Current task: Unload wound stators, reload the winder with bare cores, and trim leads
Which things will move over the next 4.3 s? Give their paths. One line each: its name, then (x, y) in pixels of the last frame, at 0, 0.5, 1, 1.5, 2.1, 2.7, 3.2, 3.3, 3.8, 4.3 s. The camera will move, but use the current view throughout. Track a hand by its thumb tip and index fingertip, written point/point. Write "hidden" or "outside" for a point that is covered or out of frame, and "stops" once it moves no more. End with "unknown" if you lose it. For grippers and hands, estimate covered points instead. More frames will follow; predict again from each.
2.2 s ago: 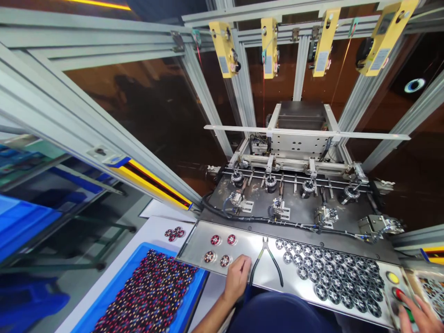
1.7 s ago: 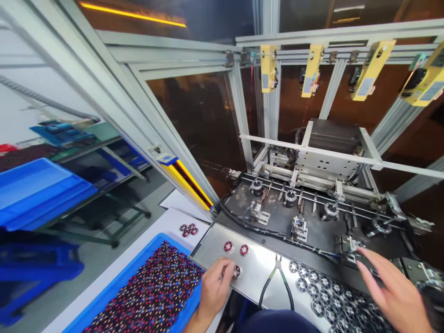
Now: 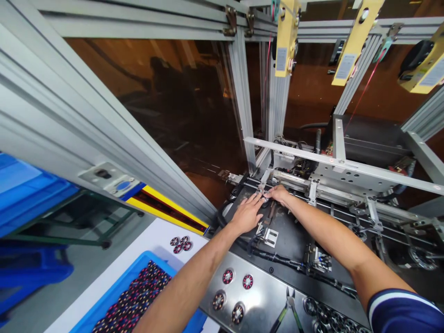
left hand: (260, 215)/(266, 199) (260, 215)/(265, 199) (289, 235)/(288, 222) (305, 237)/(309, 217) (302, 239)/(310, 217) (309, 234)/(312, 220) (364, 260)/(361, 239) (363, 259)/(360, 235) (358, 262)/(361, 237) (378, 261)/(378, 244)
right hand: (263, 190)/(265, 190) (324, 224)/(322, 224) (307, 222)/(309, 222) (304, 202)/(306, 200) (302, 203)/(304, 205) (373, 239)/(379, 244) (363, 234)/(364, 233) (358, 230)/(360, 228) (352, 222)/(353, 221) (387, 249)/(391, 252)

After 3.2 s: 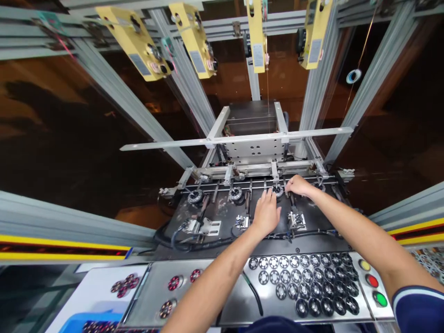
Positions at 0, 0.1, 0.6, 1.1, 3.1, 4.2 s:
left hand: (277, 208)/(275, 194) (280, 207)/(277, 191) (279, 212)/(280, 192) (285, 204)/(287, 192) (313, 208)/(323, 191) (312, 211)/(324, 193)
right hand: (282, 190)/(285, 189) (280, 188)/(283, 187) (276, 184)/(279, 184) (293, 193)/(296, 193) (324, 181)/(325, 183) unknown

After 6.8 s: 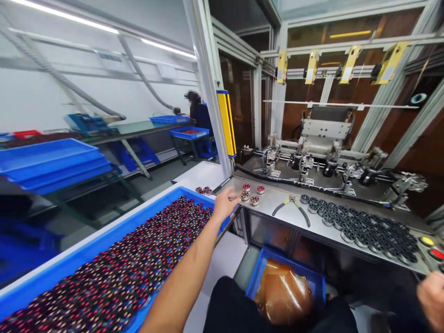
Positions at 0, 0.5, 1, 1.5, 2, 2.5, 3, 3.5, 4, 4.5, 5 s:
copper-wound stator: (244, 196) (236, 194) (256, 241) (286, 293) (290, 291) (286, 279) (293, 282) (300, 285) (298, 291) (305, 307) (287, 301)
left hand: (240, 196)/(236, 188) (241, 191)/(235, 183) (257, 252)/(247, 228) (286, 311)/(279, 272) (297, 312)/(282, 264) (295, 298)/(276, 250) (305, 304)/(290, 252) (305, 302)/(292, 256) (311, 306)/(293, 270) outside/(293, 277) (302, 330)/(277, 268)

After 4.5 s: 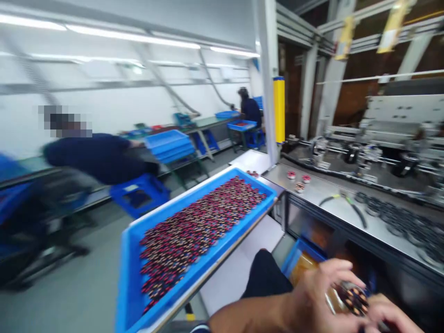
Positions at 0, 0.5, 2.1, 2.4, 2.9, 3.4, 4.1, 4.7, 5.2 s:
copper-wound stator: (353, 298) (332, 284) (341, 310) (353, 317) (346, 300) (349, 304) (355, 316) (358, 311) (366, 317)
left hand: outside/(344, 264) (350, 314)/(324, 251) outside/(361, 307) (349, 329)/(361, 306) (355, 324)/(353, 289) (358, 327)/(359, 293) outside/(364, 309) outside/(365, 297) outside/(371, 313)

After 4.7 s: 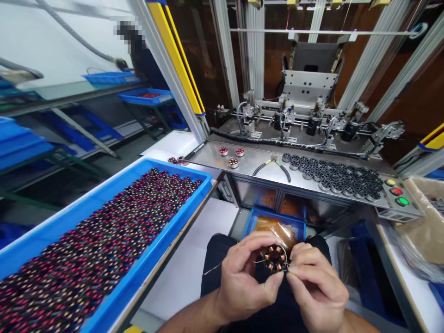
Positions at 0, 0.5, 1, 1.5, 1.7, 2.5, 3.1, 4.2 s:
copper-wound stator: (275, 258) (281, 260) (281, 255) (280, 250) (282, 251) (289, 257) stops
left hand: (279, 274)/(278, 244) (286, 278)/(288, 251) (289, 274)/(278, 244) (284, 280)/(283, 235) (275, 264)/(287, 250) (275, 285)/(281, 247) (297, 283)/(289, 257) (282, 273)/(286, 254)
right hand: (293, 274)/(289, 276) (290, 281)/(284, 270) (300, 264)/(292, 263) (297, 252)/(292, 259) (298, 251)/(293, 264) (308, 261)/(300, 264) (301, 249)/(299, 268) (298, 247)/(296, 263)

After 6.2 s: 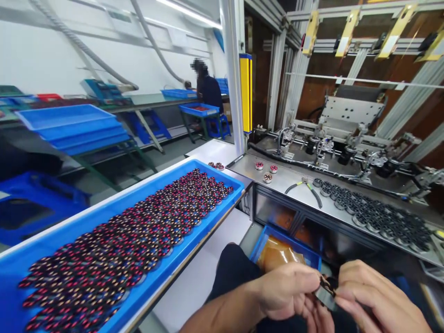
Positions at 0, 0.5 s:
left hand: (314, 278)/(333, 313) (310, 252)/(333, 289)
right hand: (343, 301)/(337, 306) (349, 287)/(348, 300)

